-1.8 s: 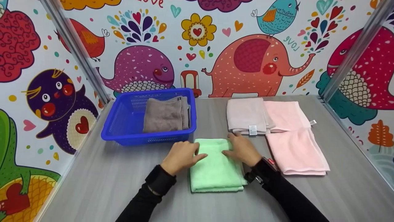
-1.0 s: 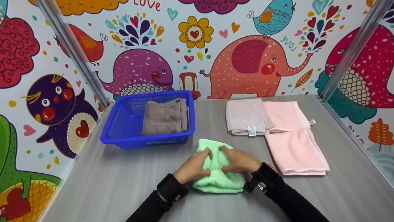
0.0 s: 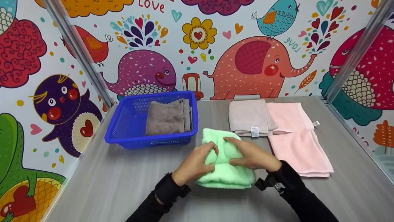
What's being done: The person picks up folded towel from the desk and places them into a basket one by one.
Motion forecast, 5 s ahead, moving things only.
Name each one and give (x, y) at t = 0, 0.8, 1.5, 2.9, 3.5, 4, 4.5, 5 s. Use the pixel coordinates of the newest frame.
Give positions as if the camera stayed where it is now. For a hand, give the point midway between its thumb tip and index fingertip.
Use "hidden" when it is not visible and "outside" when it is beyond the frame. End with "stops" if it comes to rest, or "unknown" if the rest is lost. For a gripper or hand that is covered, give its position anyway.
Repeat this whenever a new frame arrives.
light green folded towel: (223, 159) (223, 155) (206, 138) (167, 112) (167, 115) (168, 115) (169, 115) (200, 112)
left hand: (214, 163) (213, 158) (197, 144) (153, 121) (151, 124) (150, 125) (154, 126) (154, 126)
right hand: (227, 153) (225, 149) (209, 143) (171, 119) (176, 120) stops

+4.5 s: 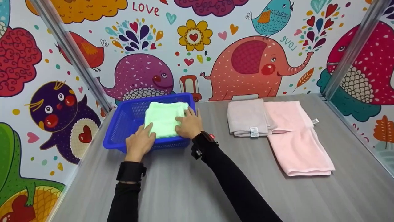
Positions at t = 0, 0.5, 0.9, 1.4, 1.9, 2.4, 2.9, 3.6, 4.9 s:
light green folded towel: (165, 119) (199, 118) stops
blue plastic basket: (150, 122) (150, 122) (150, 122) (152, 122) (173, 120) (185, 118) stops
pale gray folded towel: (249, 117) (249, 117) (249, 117) (249, 117) (249, 117) (249, 116) (246, 118) (246, 136) (247, 166)
left hand: (152, 129) (152, 130) (139, 124) (111, 133) (131, 130) (145, 127) (145, 127) (146, 127) (223, 162)
right hand: (176, 124) (177, 125) (176, 121) (216, 117) (241, 126) (239, 127) (231, 130) (233, 151) (257, 159)

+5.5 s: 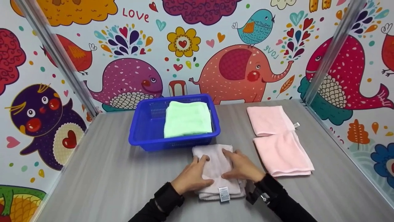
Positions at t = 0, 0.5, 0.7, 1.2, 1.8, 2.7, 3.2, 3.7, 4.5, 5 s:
pale gray folded towel: (218, 171) (218, 172) (218, 172) (217, 170) (217, 170) (215, 164) (200, 153) (175, 134) (155, 122) (150, 119)
left hand: (211, 173) (212, 174) (212, 174) (208, 171) (208, 171) (205, 164) (192, 153) (169, 140) (151, 126) (146, 125)
right hand: (223, 166) (220, 166) (220, 166) (217, 167) (218, 166) (217, 160) (201, 150) (177, 132) (156, 121) (152, 117)

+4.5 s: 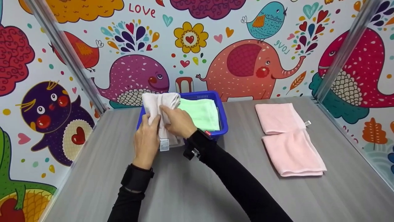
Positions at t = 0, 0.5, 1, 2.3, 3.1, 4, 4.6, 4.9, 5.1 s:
left hand: (158, 124) (153, 123) (153, 129) (159, 137) (159, 136) (161, 133) stops
right hand: (163, 119) (159, 115) (162, 117) (171, 127) (170, 126) (246, 115) (304, 147) (303, 151) (301, 151)

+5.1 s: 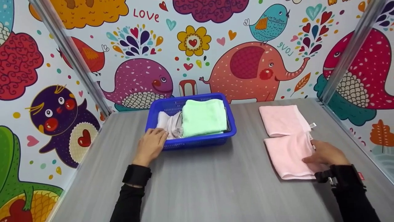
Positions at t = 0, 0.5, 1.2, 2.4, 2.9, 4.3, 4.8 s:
pink folded towel: (293, 157) (265, 158) (242, 162) (232, 165) (231, 164) (233, 161) (231, 157)
left hand: (167, 135) (167, 135) (176, 131) (221, 176) (224, 173) (226, 166) (223, 163)
right hand: (306, 154) (275, 154) (252, 155) (240, 164) (239, 165) (243, 160) (242, 157)

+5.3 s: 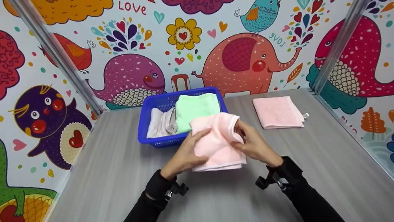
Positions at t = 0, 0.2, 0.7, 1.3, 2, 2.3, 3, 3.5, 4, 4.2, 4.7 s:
pink folded towel: (217, 141) (210, 137) (186, 124) (171, 117) (164, 113) (164, 118) (166, 120) (166, 120) (166, 118) stops
left hand: (209, 147) (202, 141) (179, 128) (160, 121) (149, 119) (154, 126) (160, 131) stops
right hand: (231, 141) (226, 136) (203, 121) (189, 113) (179, 118) (178, 123) (177, 128) (175, 128) (176, 127) (184, 125) (242, 111)

